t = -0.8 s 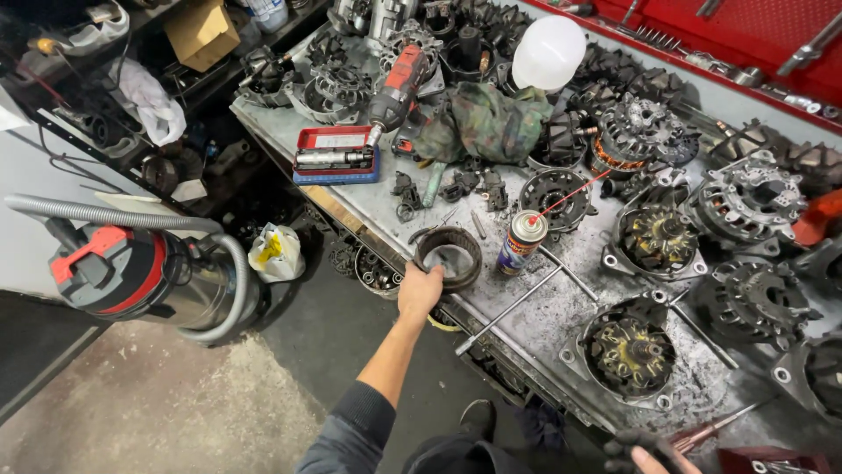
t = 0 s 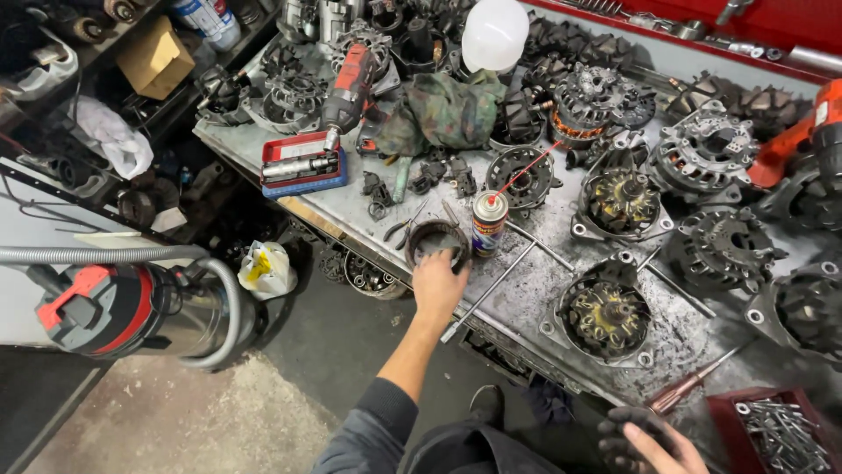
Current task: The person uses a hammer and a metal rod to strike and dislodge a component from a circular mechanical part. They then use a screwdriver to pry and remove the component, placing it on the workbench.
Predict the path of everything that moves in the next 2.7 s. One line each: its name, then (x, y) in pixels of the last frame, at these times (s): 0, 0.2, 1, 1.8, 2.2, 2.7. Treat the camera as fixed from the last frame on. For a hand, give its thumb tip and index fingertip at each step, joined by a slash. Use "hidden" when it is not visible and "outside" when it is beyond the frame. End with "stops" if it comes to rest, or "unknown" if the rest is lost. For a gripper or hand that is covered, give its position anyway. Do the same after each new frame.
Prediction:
black claw-pole alternator rotor: (634, 441) (634, 446) (624, 442) (630, 438) (616, 425) (623, 433)
left hand: (465, 265)/(450, 255) (460, 260)/(451, 256) (457, 246)/(449, 245) (424, 238)/(411, 224) (407, 235)/(402, 223) (403, 222)/(398, 218)
right hand: (635, 433)/(618, 415) (633, 437)/(619, 421) (622, 432)/(607, 417) (631, 431)/(616, 414) (615, 417)/(603, 401) (628, 429)/(614, 412)

